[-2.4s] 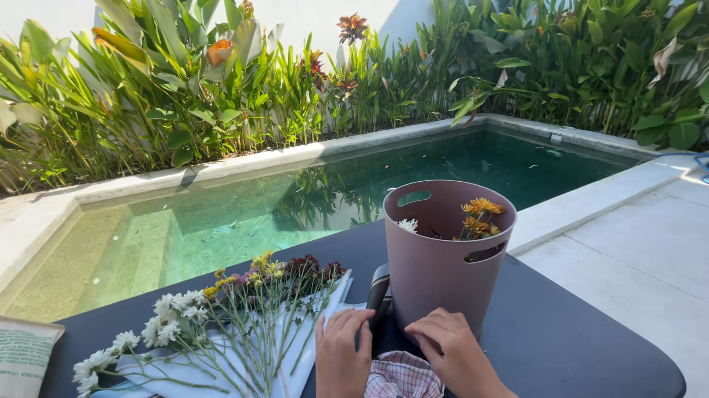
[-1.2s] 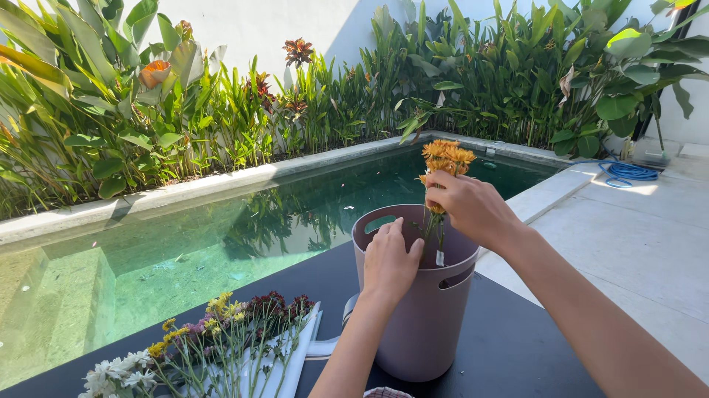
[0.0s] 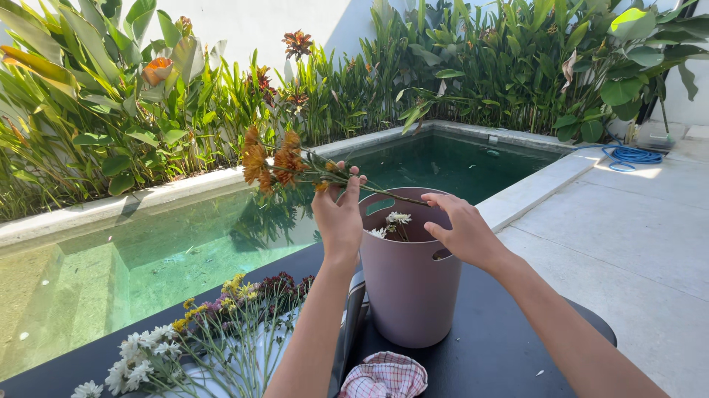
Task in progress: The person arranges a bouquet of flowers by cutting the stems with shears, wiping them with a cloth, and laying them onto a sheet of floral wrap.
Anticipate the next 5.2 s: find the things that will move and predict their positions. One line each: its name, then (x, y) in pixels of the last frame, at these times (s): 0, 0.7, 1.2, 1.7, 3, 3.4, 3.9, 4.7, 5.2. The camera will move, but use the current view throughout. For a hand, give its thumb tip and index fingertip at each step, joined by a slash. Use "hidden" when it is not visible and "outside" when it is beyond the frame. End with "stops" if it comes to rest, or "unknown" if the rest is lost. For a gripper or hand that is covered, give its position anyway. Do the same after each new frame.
orange chrysanthemum stem: (327, 177) outside outside outside outside outside outside outside outside
left hand: (352, 179)/(345, 165) outside outside outside outside outside outside outside outside
right hand: (426, 225)/(425, 201) outside outside outside outside outside outside outside outside

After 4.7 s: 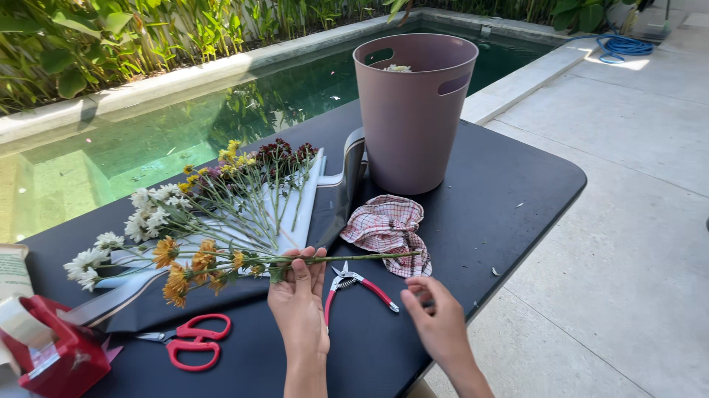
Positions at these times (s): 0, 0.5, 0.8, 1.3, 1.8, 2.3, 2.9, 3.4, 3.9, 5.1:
orange chrysanthemum stem: (266, 262) (263, 262) (318, 222) (437, 202) (442, 214) (437, 247) (429, 242) (336, 226) (277, 219) (343, 180)
red-handled pruning shears: (349, 286) (354, 290) (478, 298) (575, 329) (574, 333) (586, 331) (577, 332) (432, 300) (334, 291) (334, 291)
red and white checked cloth: (388, 230) (388, 230) (388, 230) (388, 230) (388, 230) (388, 230) (388, 230) (388, 230) (388, 230) (374, 277)
left hand: (297, 259)/(300, 254) (291, 260)/(294, 254) (339, 228)/(341, 221) (469, 221)/(466, 217) (466, 223)/(466, 219) (467, 257)/(463, 250) (460, 255)/(458, 248) (367, 230)/(370, 231) (307, 219)/(307, 214) (368, 231)/(372, 233)
right hand: (403, 293)/(403, 285) (348, 305)/(367, 278) (488, 303)/(461, 282) (558, 331)/(542, 320) (549, 338)/(537, 335) (562, 332)/(547, 325) (550, 330)/(539, 335) (415, 310)/(433, 278) (365, 260)/(380, 245) (375, 240)/(374, 265)

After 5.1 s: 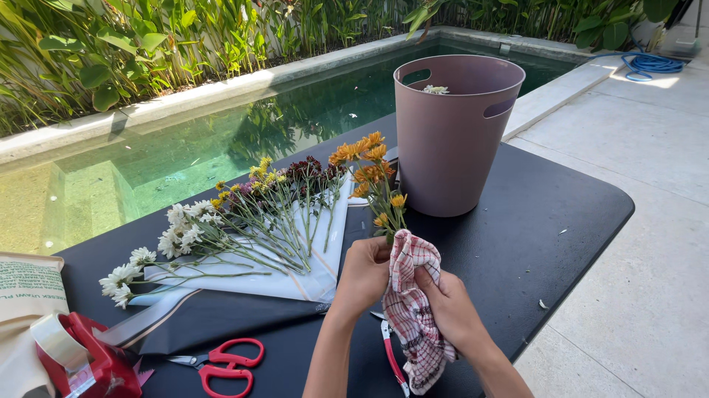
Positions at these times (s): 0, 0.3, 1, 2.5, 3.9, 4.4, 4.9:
orange chrysanthemum stem: (384, 205) (364, 216) (382, 197) (382, 207) (372, 217) (363, 213) (310, 219)
red and white checked cloth: (415, 307) (400, 319) (404, 312) (414, 329) hidden (400, 335) (463, 322)
left hand: (409, 257)/(414, 260) (385, 249)/(395, 245) (392, 238)/(396, 231) (409, 243)/(412, 237) (390, 239)/(401, 243) (378, 237)/(392, 243) (332, 227)/(347, 230)
right hand: (415, 267)/(412, 293) (401, 282)/(390, 293) (410, 278)/(393, 283) (421, 314)/(410, 312) unknown

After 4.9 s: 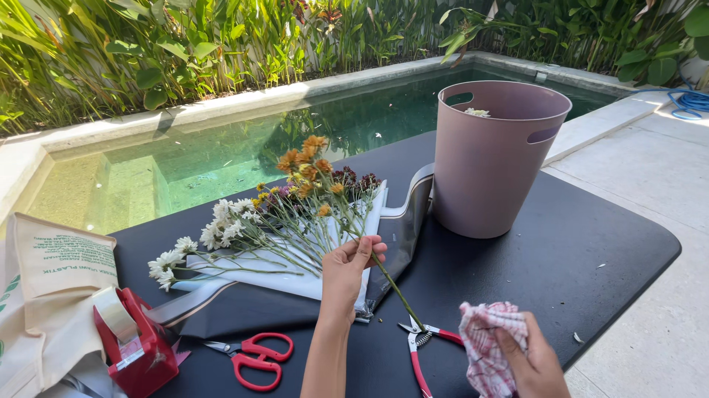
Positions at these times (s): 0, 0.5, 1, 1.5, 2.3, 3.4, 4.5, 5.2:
orange chrysanthemum stem: (349, 227) (366, 221) (395, 227) (373, 230) (310, 259) (350, 151) (269, 230) (232, 255)
red and white checked cloth: (491, 345) (426, 350) (423, 341) (424, 361) (492, 284) (468, 278) stops
left hand: (369, 237)/(382, 241) (384, 236)/(399, 244) (414, 249)/(424, 259) (388, 241)/(402, 249) (324, 258)/(339, 266) (308, 289)/(280, 277) (306, 292)/(296, 283) (300, 307)/(271, 288)
right hand: (497, 328)/(492, 319) (427, 318)/(419, 324) (418, 297)/(417, 312) (429, 345)/(419, 332) (481, 279)/(497, 255) (373, 248)/(372, 245) (302, 270)/(306, 270) (287, 280)/(295, 287)

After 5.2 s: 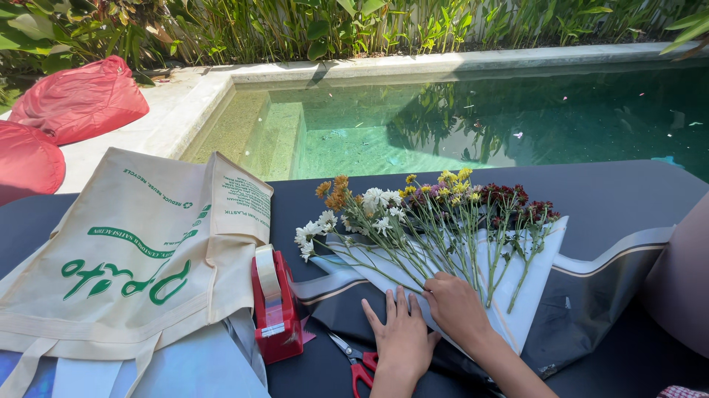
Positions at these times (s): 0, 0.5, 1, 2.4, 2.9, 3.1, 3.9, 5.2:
piece of clear tape: hidden hidden hidden hidden (282, 333) (293, 344) (372, 321) (416, 260)
left hand: (439, 332)/(411, 294) (440, 335)/(409, 294) (435, 325)/(411, 292) (264, 325)/(268, 325) (263, 324)/(267, 321) (265, 313)/(266, 305) (368, 315)/(372, 319) (409, 259)/(409, 255)
right hand: (427, 291)/(432, 301) (430, 293)/(433, 298) (433, 294)/(432, 299) (276, 313)/(280, 329) (291, 351)/(293, 359) (300, 346)/(296, 355) (379, 330)/(370, 323) (424, 268)/(426, 266)

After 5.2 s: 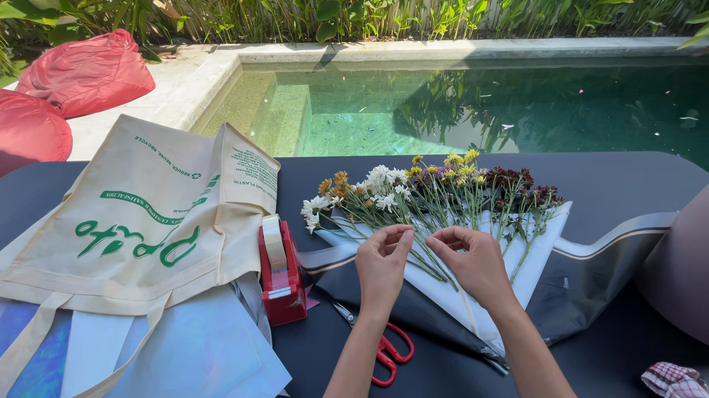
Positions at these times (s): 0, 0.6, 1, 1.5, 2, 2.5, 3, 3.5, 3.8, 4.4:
piece of clear tape: (420, 234) (419, 246) (409, 249) (405, 248) (407, 251) (405, 248) (408, 248) (408, 249) (409, 249) (415, 249)
left hand: (413, 232)/(413, 229) (407, 251)/(409, 248) (401, 254)/(405, 254) (399, 251)/(404, 253) (403, 251)/(404, 254) (399, 256)/(404, 247) (399, 258)/(407, 252) stops
right hand: (428, 242)/(429, 241) (435, 239)/(434, 246) (416, 246)/(420, 251) (410, 248)/(418, 250) (411, 253)/(422, 250) (408, 255)/(423, 249) (413, 250)/(422, 249) (414, 249)/(422, 248) (414, 252)/(422, 247) (426, 247)/(428, 247)

